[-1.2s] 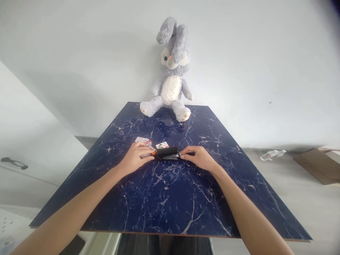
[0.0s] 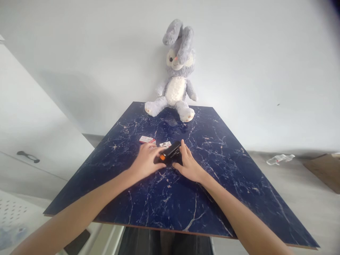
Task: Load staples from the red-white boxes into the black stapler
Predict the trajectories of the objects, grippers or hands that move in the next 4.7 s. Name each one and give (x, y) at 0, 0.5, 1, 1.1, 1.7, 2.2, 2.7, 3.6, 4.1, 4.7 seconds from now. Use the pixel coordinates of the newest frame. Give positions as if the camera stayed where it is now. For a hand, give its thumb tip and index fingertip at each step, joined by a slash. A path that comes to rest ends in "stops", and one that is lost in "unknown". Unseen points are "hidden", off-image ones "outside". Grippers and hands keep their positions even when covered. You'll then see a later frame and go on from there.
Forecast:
black stapler with orange button: (171, 152) (174, 155) (174, 156) (174, 155) (174, 156) stops
red-white staple box: (152, 146) (152, 146) (152, 151) (155, 156) (162, 161) (165, 164) stops
red-white staple box: (147, 140) (149, 140) (146, 140) (146, 140) (146, 140) (148, 140) (147, 147) (165, 157) (161, 153) (165, 160)
left hand: (166, 166)/(166, 149) (146, 145)/(150, 139) (153, 161)/(158, 146) (154, 165)/(160, 151) (164, 172)/(165, 157) (151, 146)/(153, 138) (147, 153)/(151, 145) (167, 172)/(170, 153) (160, 161)/(160, 152) (163, 170)/(166, 161)
right hand: (177, 164)/(184, 139) (183, 155)/(182, 140) (183, 158)/(179, 142) (183, 159)/(179, 142) (182, 162)/(178, 143) (181, 164)/(175, 144) (182, 163)/(174, 144) (181, 161)/(174, 144) (181, 161)/(173, 144) (180, 161)/(172, 147)

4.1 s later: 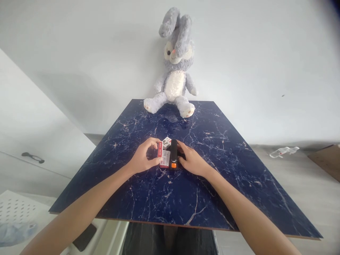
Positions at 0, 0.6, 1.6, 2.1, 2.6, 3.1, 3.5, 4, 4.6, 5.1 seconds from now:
red-white staple box: (165, 159) (165, 159) (166, 164) (166, 164) (161, 149) (162, 160) (163, 166) stops
red-white staple box: (160, 149) (165, 156) (166, 157) (165, 157) (153, 147) (151, 146) (162, 160) (165, 157) stops
left hand: (160, 158)/(159, 149) (163, 167)/(167, 158) (165, 168)/(167, 143) (167, 168)/(169, 144) (162, 157)/(160, 141) (156, 155)/(155, 137) (164, 171)/(168, 154) (168, 169)/(171, 147) (164, 171)/(168, 145) (157, 145)/(167, 138)
right hand: (182, 157)/(173, 140) (181, 157)/(172, 143) (180, 157)/(172, 144) (181, 157)/(172, 146) (164, 161)/(165, 149) (164, 169)/(161, 160) (181, 162)/(181, 151) (179, 170)/(180, 158) stops

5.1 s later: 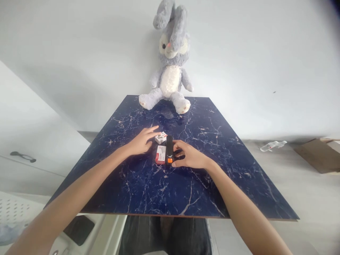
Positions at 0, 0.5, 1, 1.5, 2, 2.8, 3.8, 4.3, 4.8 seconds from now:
black stapler with orange button: (169, 150) (170, 151) (170, 151) (170, 151) (171, 150) (226, 132) stops
red-white staple box: (160, 160) (160, 160) (160, 160) (161, 160) (162, 161) (216, 139) stops
red-white staple box: (160, 153) (160, 153) (160, 153) (161, 155) (162, 155) (218, 134) stops
small white box with black picture: (161, 137) (162, 142) (162, 143) (162, 143) (163, 142) (215, 127) stops
left hand: (153, 142)/(163, 135) (151, 147)/(161, 145) (152, 152)/(159, 134) (158, 165)/(161, 140) (159, 165)/(162, 142) (214, 144)/(214, 127) (186, 144)/(189, 139) (184, 140)/(187, 137) (162, 139)/(162, 133)
right hand: (174, 166)/(176, 154) (174, 167)/(176, 154) (174, 166)/(175, 154) (174, 166)/(175, 153) (175, 164)/(176, 152) (219, 139)/(226, 127) (231, 134)/(234, 125) (232, 131)/(233, 127) (179, 139)/(178, 139)

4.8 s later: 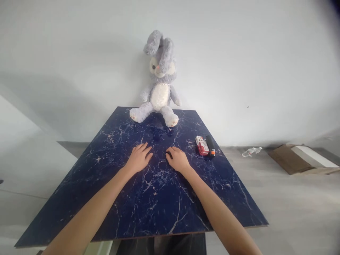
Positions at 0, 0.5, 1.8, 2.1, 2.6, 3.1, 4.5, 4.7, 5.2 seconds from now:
black stapler with orange button: (210, 146) (210, 146) (210, 143) (200, 143) (132, 142) (131, 143) (137, 147) stops
red-white staple box: (202, 152) (202, 152) hidden (193, 153) (159, 152) (117, 150) (114, 151) stops
red-white staple box: (203, 147) (203, 147) (201, 150) (194, 148) (124, 147) (120, 146) (108, 139) (112, 139) (125, 147)
small white box with black picture: (200, 140) (200, 140) (199, 141) (191, 140) (123, 141) (121, 139) stops
left hand: (152, 154)/(153, 148) (153, 155)/(153, 147) (134, 150)/(135, 144) (124, 148)/(125, 144) (117, 146)/(122, 144) (124, 153)/(119, 141) (110, 144)/(107, 136) (109, 144)/(111, 135) (120, 149)/(122, 143)
right hand: (169, 154)/(168, 154) (168, 155)/(167, 154) (205, 141)/(211, 136) (199, 142)/(199, 141) (127, 143)/(136, 137) (134, 135)/(132, 135) (153, 152)/(147, 149) (153, 151)/(148, 149) (150, 143)/(151, 142)

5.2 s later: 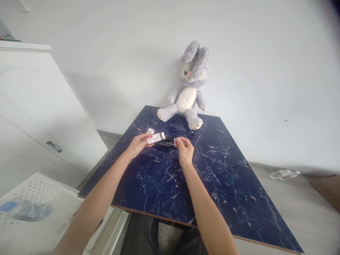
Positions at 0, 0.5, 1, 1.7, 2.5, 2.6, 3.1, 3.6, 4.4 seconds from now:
black stapler with orange button: (166, 142) (166, 142) (166, 142) (167, 142) (162, 140) (162, 140) (160, 138) stops
red-white staple box: (155, 138) (164, 146) (166, 145) (161, 139) (148, 137) (147, 136) (140, 135) (141, 138) hidden
left hand: (152, 139)/(153, 135) (162, 147)/(163, 143) (159, 145)/(162, 140) (156, 140)/(157, 136) (155, 144)/(156, 131) (155, 144)/(156, 132) (160, 144)/(158, 134) (144, 139)/(146, 134) (151, 143)/(148, 139)
right hand: (179, 138)/(178, 138) (174, 141)/(174, 142) (173, 140)/(172, 141) (173, 142)/(171, 138) (168, 149)/(175, 140) (166, 149)/(173, 139) (169, 147)/(175, 138) (167, 149)/(168, 142) (167, 149)/(166, 144)

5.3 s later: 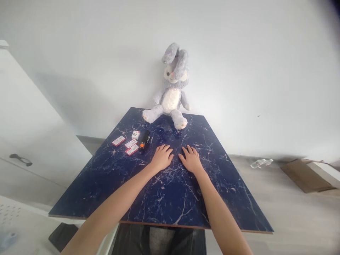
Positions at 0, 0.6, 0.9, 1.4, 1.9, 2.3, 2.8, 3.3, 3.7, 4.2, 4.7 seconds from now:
black stapler with orange button: (144, 141) (144, 141) (144, 141) (144, 141) (173, 160) (171, 157) (171, 154) stops
red-white staple box: (132, 150) (132, 150) (132, 150) (132, 150) (157, 171) stops
red-white staple box: (131, 144) (131, 144) (131, 144) (133, 144) (152, 165) (151, 161) (152, 160) (153, 160) (159, 162) (159, 162) (156, 159)
small white box with black picture: (135, 135) (135, 135) (135, 135) (140, 133) (166, 157) (169, 149) stops
left hand: (173, 155)/(174, 150) (173, 156)/(174, 151) (160, 153)/(162, 151) (137, 132)/(140, 131) (160, 152)/(166, 150) (156, 166)/(157, 159) (151, 162)/(152, 154) (150, 162)/(154, 154) (157, 159)/(163, 152) (156, 159)/(162, 152) (154, 163)/(155, 157)
right hand: (182, 153)/(185, 146) (181, 154)/(184, 148) (181, 155)/(184, 148) (181, 152)/(183, 148) (178, 163)/(174, 152) (172, 161)/(177, 158) (173, 158)/(178, 157) (178, 157)/(175, 148) (181, 159)/(180, 145) (183, 160)/(180, 153) (197, 150)/(194, 149)

